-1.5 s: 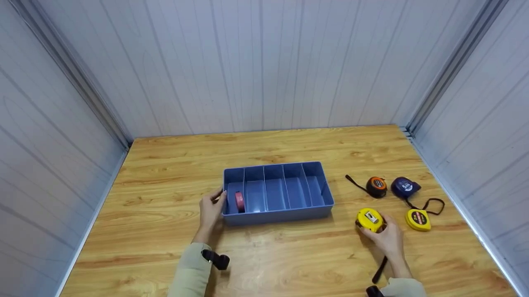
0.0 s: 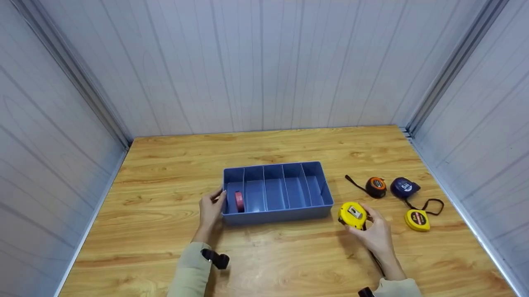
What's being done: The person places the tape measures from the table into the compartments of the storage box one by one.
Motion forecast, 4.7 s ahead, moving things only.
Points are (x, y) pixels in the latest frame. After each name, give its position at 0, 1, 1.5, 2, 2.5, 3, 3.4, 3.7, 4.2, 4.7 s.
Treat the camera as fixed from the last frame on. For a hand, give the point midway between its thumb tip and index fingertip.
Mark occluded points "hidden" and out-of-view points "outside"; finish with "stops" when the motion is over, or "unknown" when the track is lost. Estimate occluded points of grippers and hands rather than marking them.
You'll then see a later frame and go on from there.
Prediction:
yellow tape measure with metal clip: (353, 215) (336, 211) (328, 208) (322, 203) (316, 201) (308, 197) (301, 194) (298, 194) (290, 191) (282, 189)
right hand: (351, 214) (336, 210) (327, 207) (320, 202) (313, 199) (305, 195) (299, 193) (295, 192) (287, 190) (279, 187)

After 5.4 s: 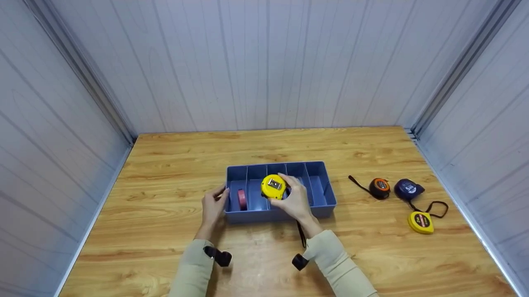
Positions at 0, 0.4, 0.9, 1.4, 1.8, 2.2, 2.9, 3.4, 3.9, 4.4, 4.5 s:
yellow tape measure with metal clip: (274, 187) (268, 186) (262, 186) (259, 186) (258, 188) (257, 190) (256, 193) (259, 196) stops
right hand: (271, 185) (264, 184) (260, 184) (256, 184) (256, 186) (255, 187) (254, 189) (253, 191) (252, 191) (254, 185) (255, 184)

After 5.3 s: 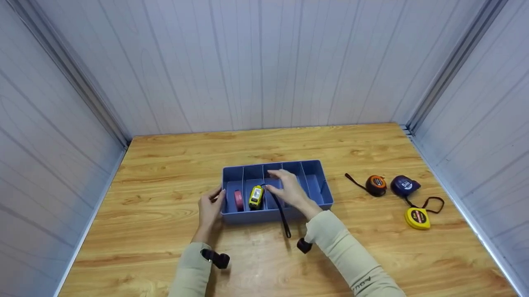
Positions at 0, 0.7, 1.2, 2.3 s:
right hand: (264, 178) (276, 176) (287, 173) (313, 165)

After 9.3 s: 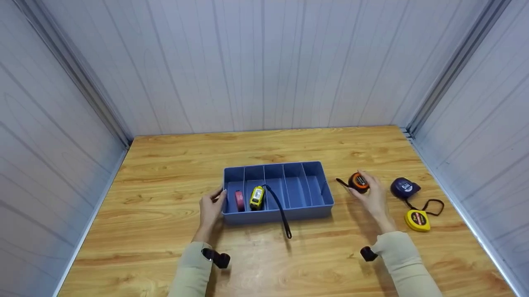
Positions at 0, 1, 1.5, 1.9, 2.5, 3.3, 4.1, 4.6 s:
orange and black tape measure: (359, 182) (345, 185) (338, 187) (330, 189) (319, 188) (304, 186) (290, 184) (284, 184)
right hand: (352, 178) (338, 182) (330, 183) (322, 186) (310, 185) (295, 184) (282, 181) (276, 181)

